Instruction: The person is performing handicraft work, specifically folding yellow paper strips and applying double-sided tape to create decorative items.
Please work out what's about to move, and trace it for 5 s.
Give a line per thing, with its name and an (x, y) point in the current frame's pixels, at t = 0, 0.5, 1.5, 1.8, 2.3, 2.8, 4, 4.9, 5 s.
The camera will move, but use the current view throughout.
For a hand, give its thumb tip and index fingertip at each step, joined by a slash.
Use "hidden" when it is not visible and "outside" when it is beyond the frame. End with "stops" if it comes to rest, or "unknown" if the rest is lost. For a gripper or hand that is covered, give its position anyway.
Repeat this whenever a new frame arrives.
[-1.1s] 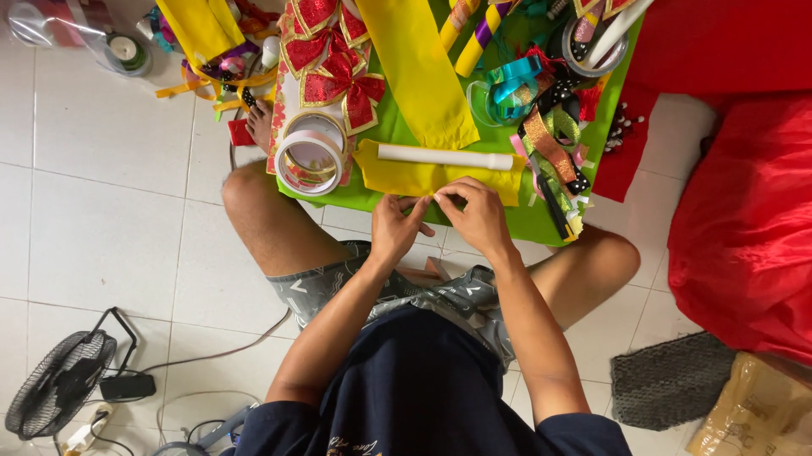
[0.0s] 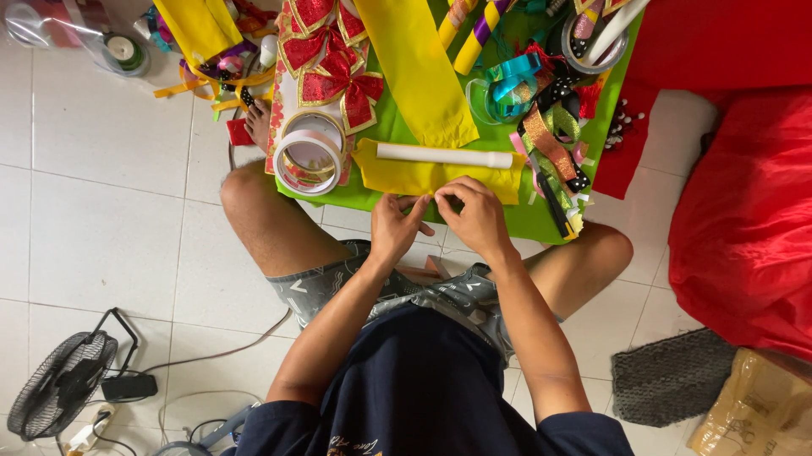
yellow strip with taped edge: (439, 175) (437, 174) (449, 179) (443, 175) (445, 179) (452, 183) (456, 227) (450, 228) (451, 232)
white plastic tube: (445, 157) (445, 157) (453, 155) (441, 150) (447, 159) (453, 169) (462, 207) (456, 217) (455, 218)
left hand: (422, 200)/(410, 185) (422, 200)/(409, 184) (427, 174)/(428, 163) (419, 159)/(423, 147) (417, 165)/(422, 153) (420, 179)/(441, 158) (421, 204)/(449, 191) (423, 224)/(451, 201) (436, 239)/(456, 202)
right hand: (437, 198)/(438, 194) (445, 198)/(446, 197) (518, 181)/(514, 166) (477, 168)/(467, 145) (481, 172)/(473, 155) (486, 179)/(481, 164) (499, 191)/(475, 188) (491, 223)/(473, 211) (492, 226)/(479, 217)

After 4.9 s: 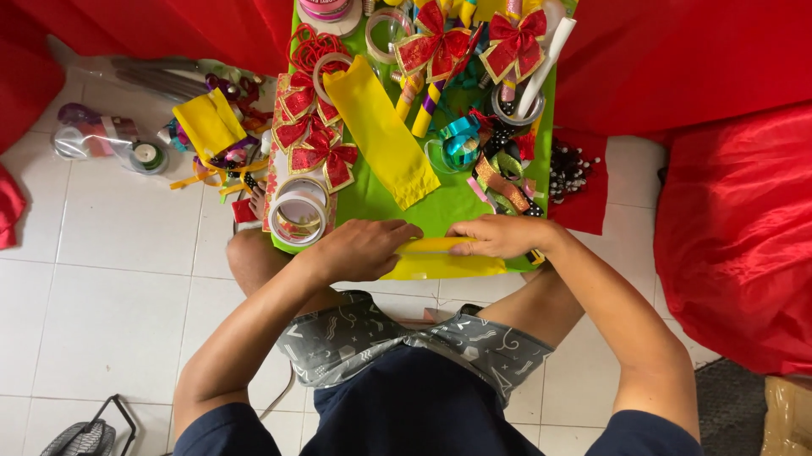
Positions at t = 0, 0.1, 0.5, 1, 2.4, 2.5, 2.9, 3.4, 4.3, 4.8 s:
yellow strip with taped edge: (420, 258) (421, 262) (420, 267) (408, 220) (397, 217) (397, 218) (397, 218) (390, 222) (398, 227) (401, 225)
white plastic tube: (427, 251) (426, 252) (425, 257) (407, 205) (393, 215) (394, 214) hidden hidden (388, 237) (393, 234)
left hand: (395, 255)/(417, 234) (406, 266)/(421, 235) (416, 257)/(414, 255) (393, 232)/(403, 221) (412, 229)/(405, 208) (413, 228)/(405, 210) (416, 228)/(398, 210) (404, 229)/(390, 214) (386, 213)/(381, 200) (377, 215)/(383, 203)
right hand: (455, 251)/(441, 245) (456, 253)/(446, 249) (459, 226)/(447, 218) (630, 258)/(601, 251) (428, 231)/(420, 225) (428, 234)/(420, 226) (428, 236)/(420, 235) (425, 243)/(418, 249) (429, 238)/(423, 241) (432, 240)/(428, 235)

